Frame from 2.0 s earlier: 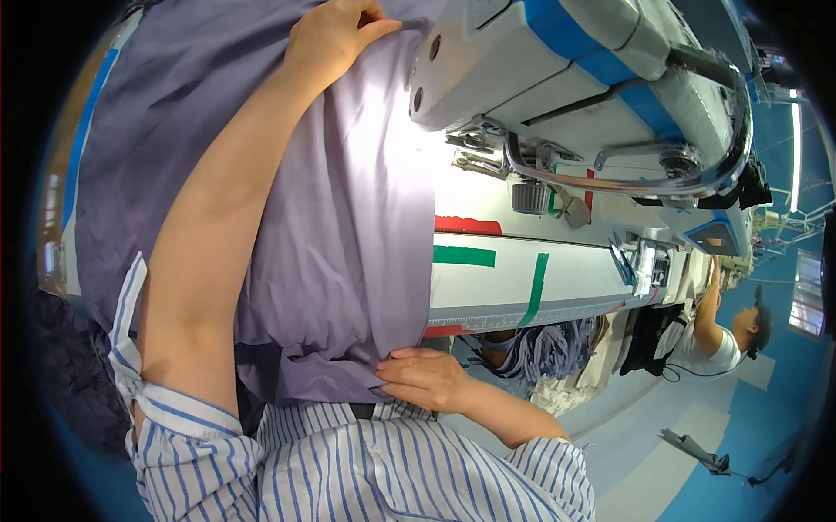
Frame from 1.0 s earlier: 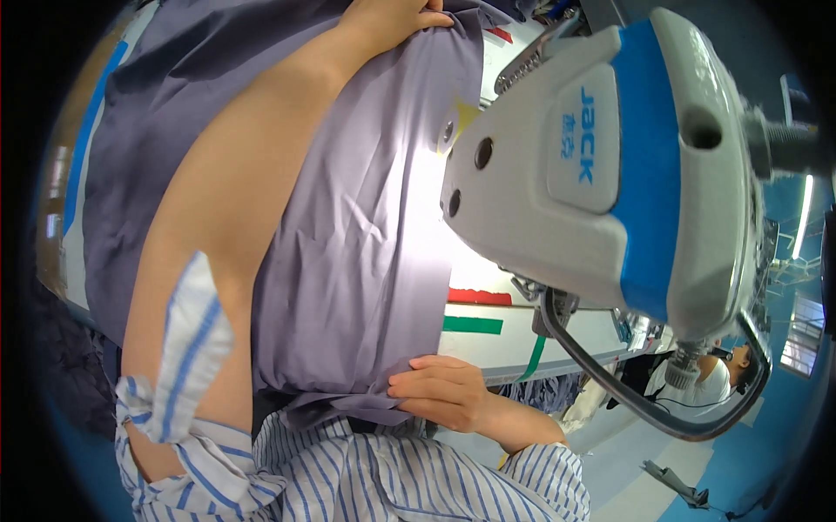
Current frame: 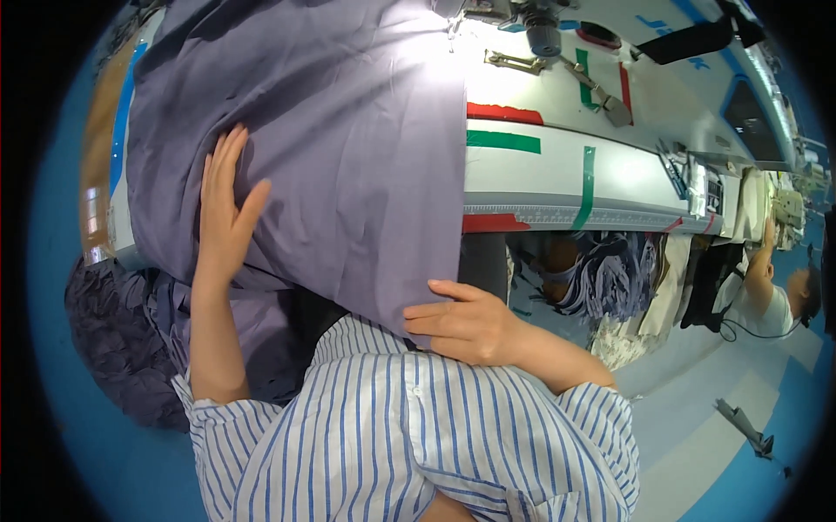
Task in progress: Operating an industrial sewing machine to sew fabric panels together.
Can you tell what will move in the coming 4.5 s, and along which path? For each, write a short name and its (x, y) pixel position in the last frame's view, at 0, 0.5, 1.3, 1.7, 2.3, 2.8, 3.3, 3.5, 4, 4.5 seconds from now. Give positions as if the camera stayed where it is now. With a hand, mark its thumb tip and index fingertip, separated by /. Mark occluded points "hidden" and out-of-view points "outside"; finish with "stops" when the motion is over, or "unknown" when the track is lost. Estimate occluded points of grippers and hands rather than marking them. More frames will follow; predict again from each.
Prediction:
purple fabric panel: (313, 144) (333, 126) (345, 76) (337, 59) (337, 49) (295, 73) (310, 43) (306, 58) (308, 56) (315, 59)
left hand: (262, 183)/(246, 132) (400, 18)/outside outside outside outside outside (431, 133)/(438, 64) (425, 176)/(440, 100) (436, 172)/(448, 89) (427, 190)/(456, 123)
right hand: (435, 344)/(441, 343) (448, 324)/(450, 320) (459, 285)/(458, 275) (463, 250)/(464, 237) (460, 193)/(464, 184) (445, 159)/(440, 141) (462, 147)/(459, 128) (536, 146)/(533, 136) (475, 153)/(471, 137) (478, 166)/(481, 144)

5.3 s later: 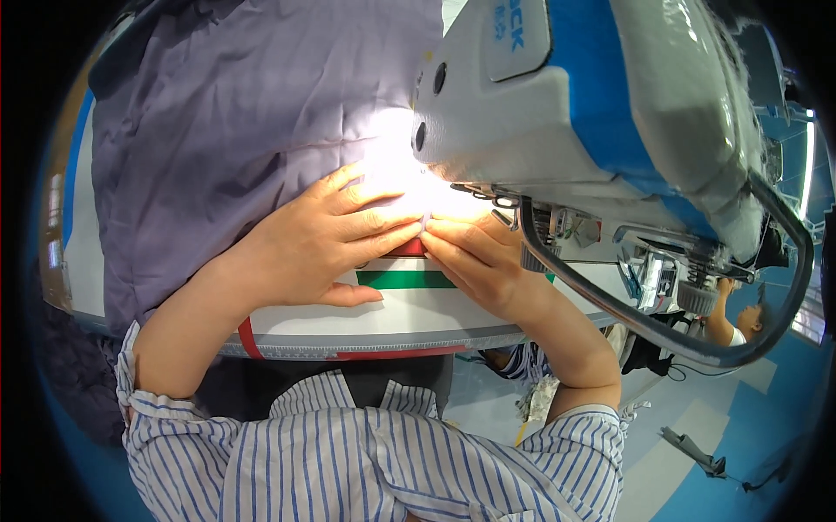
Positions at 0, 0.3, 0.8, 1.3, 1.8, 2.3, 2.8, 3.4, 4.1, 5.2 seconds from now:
purple fabric panel: (261, 117) (254, 99) (257, 79) (244, 81) (210, 97) (134, 160) hidden hidden hidden hidden
purple fabric panel: hidden hidden hidden hidden hidden (208, 368) (208, 368) (208, 368) (178, 387) (217, 252)
left hand: (371, 294)/(412, 228) (371, 276)/(409, 213) (362, 232)/(385, 181) (365, 232)/(378, 187) (355, 148)/(367, 88) (76, 320)/(84, 311) unknown
right hand: (427, 256)/(421, 238) (431, 236)/(424, 218) (463, 209)/(459, 185) (528, 185)/(531, 167) (555, 181)/(559, 168) (541, 216)/(540, 211) (541, 226)/(536, 215) (550, 228)/(545, 214) (331, 352)/(310, 309) (256, 274)/(272, 226)

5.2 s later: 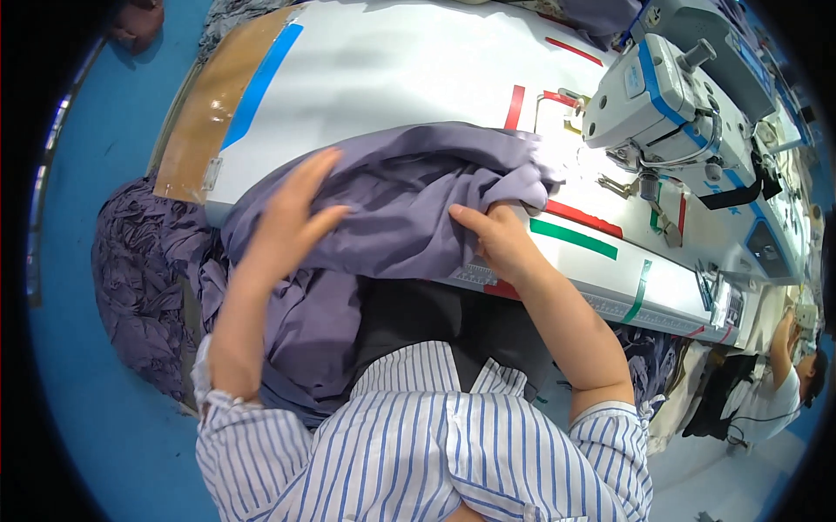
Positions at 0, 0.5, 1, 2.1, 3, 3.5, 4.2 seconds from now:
purple fabric panel: (385, 209) (427, 230) (429, 228) (370, 295) (503, 302) (443, 228) (424, 209)
left hand: (329, 203)/(324, 155) (371, 134)/(366, 129) (353, 138)/(348, 135) (351, 298)/(371, 286) (299, 348)/(295, 333) (373, 119)/(374, 85) (468, 182)/(492, 155)
right hand: (451, 208)/(455, 192) (492, 359)/(489, 341) (540, 245)/(544, 219) (426, 289)/(428, 218) (670, 262)/(661, 244) (544, 215)/(550, 200) (569, 216)/(564, 206)

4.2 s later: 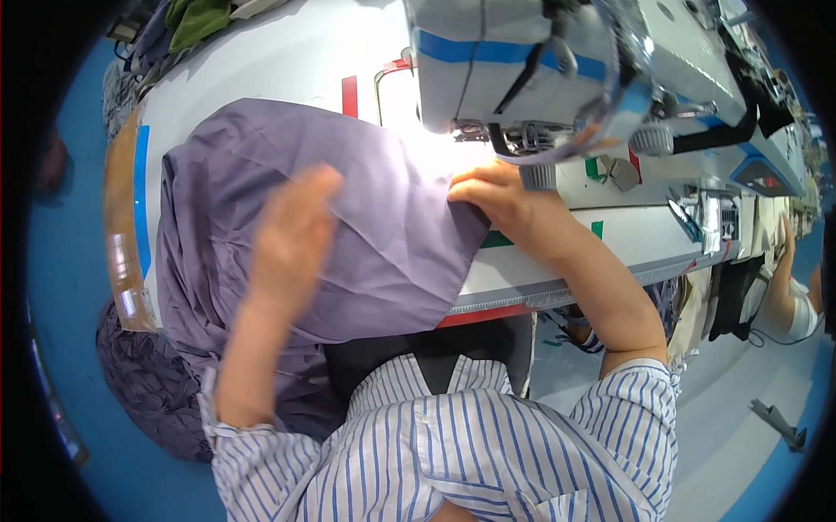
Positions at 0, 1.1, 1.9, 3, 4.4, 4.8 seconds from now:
purple fabric panel: (333, 241) (292, 233) (302, 224) (306, 246) (353, 284) (312, 257)
left hand: (332, 226)/(338, 189) (399, 284)/(392, 272) (400, 289)/(385, 276) (462, 252)/(446, 172) (428, 198)/(438, 149) (530, 356)/(535, 350)
right hand: (474, 205)/(459, 198) (472, 196)/(471, 184) (453, 190)/(485, 175) (504, 191)/(494, 174) (610, 283)/(618, 280) (542, 375)/(542, 377)

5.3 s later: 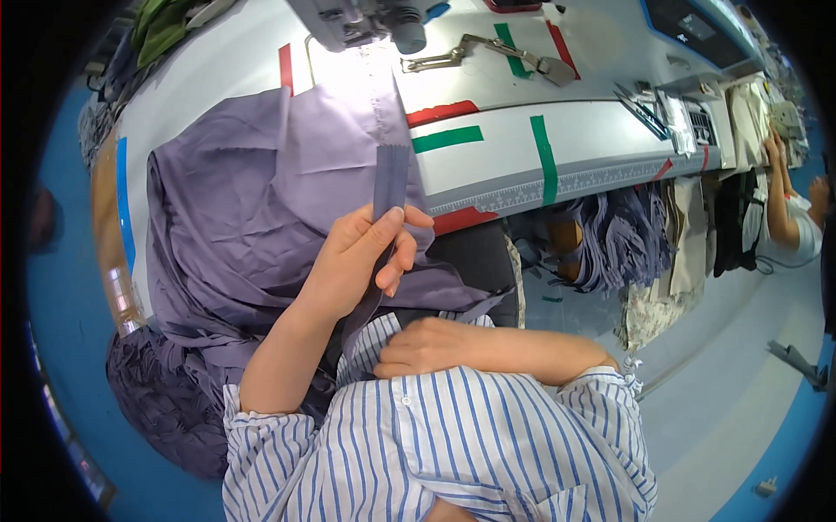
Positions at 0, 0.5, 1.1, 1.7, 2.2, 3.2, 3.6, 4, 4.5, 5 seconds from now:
purple fabric panel: (268, 215) (268, 215) (262, 198) (263, 196) (262, 193) (256, 177) (257, 182) (263, 200) (281, 232) (273, 233)
purple zipper strip: (379, 268) (410, 230) (408, 192) (415, 185) (416, 189) (409, 170) (415, 177) (354, 196) (268, 191) (298, 241)
left hand: (398, 208)/(425, 223) (401, 211)/(410, 246) (388, 168)/(387, 124) (384, 174)/(383, 132) (380, 176)/(379, 117) (378, 158)/(369, 106) (375, 151)/(363, 115) (366, 221)/(363, 200) (264, 247)/(265, 222) (407, 291)/(389, 275)
right hand: (405, 376)/(397, 363) (421, 224)/(391, 202) (422, 131)/(394, 111) (415, 138)/(398, 116) (427, 139)/(409, 122) (407, 101)/(375, 90) (423, 111)/(396, 100) (433, 213)/(421, 200) (400, 356)/(402, 355) (416, 320)/(402, 291)

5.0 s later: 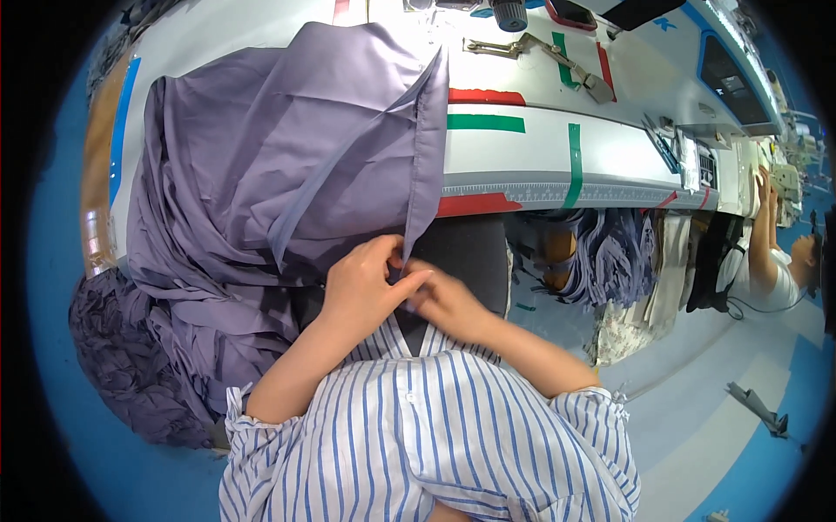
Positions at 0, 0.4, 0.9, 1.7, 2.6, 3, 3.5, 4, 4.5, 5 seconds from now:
purple fabric panel: (281, 183) (276, 186) (292, 172) (279, 146) (299, 115) (294, 105) (291, 94) (299, 105) (305, 174) (293, 173)
purple zipper strip: (313, 189) (313, 189) (357, 191) (431, 168) (440, 150) (443, 134) (445, 118) (434, 140) (348, 131) (344, 156)
left hand: (413, 269)/(397, 249) (425, 302)/(400, 303) (343, 228)/(344, 207) (413, 137)/(430, 90) (415, 149)/(434, 93) (421, 156)/(436, 97) (415, 122)/(428, 72) (415, 227)/(403, 201) (306, 169)/(297, 134) (433, 305)/(411, 306)
right hand: (411, 302)/(402, 270) (448, 263)/(433, 242) (439, 256)/(431, 245) (453, 260)/(458, 260) (459, 227)/(463, 227) (455, 213)/(458, 206) (453, 173)/(454, 168) (449, 154)/(449, 120) (405, 338)/(426, 334) (449, 292)/(445, 280)

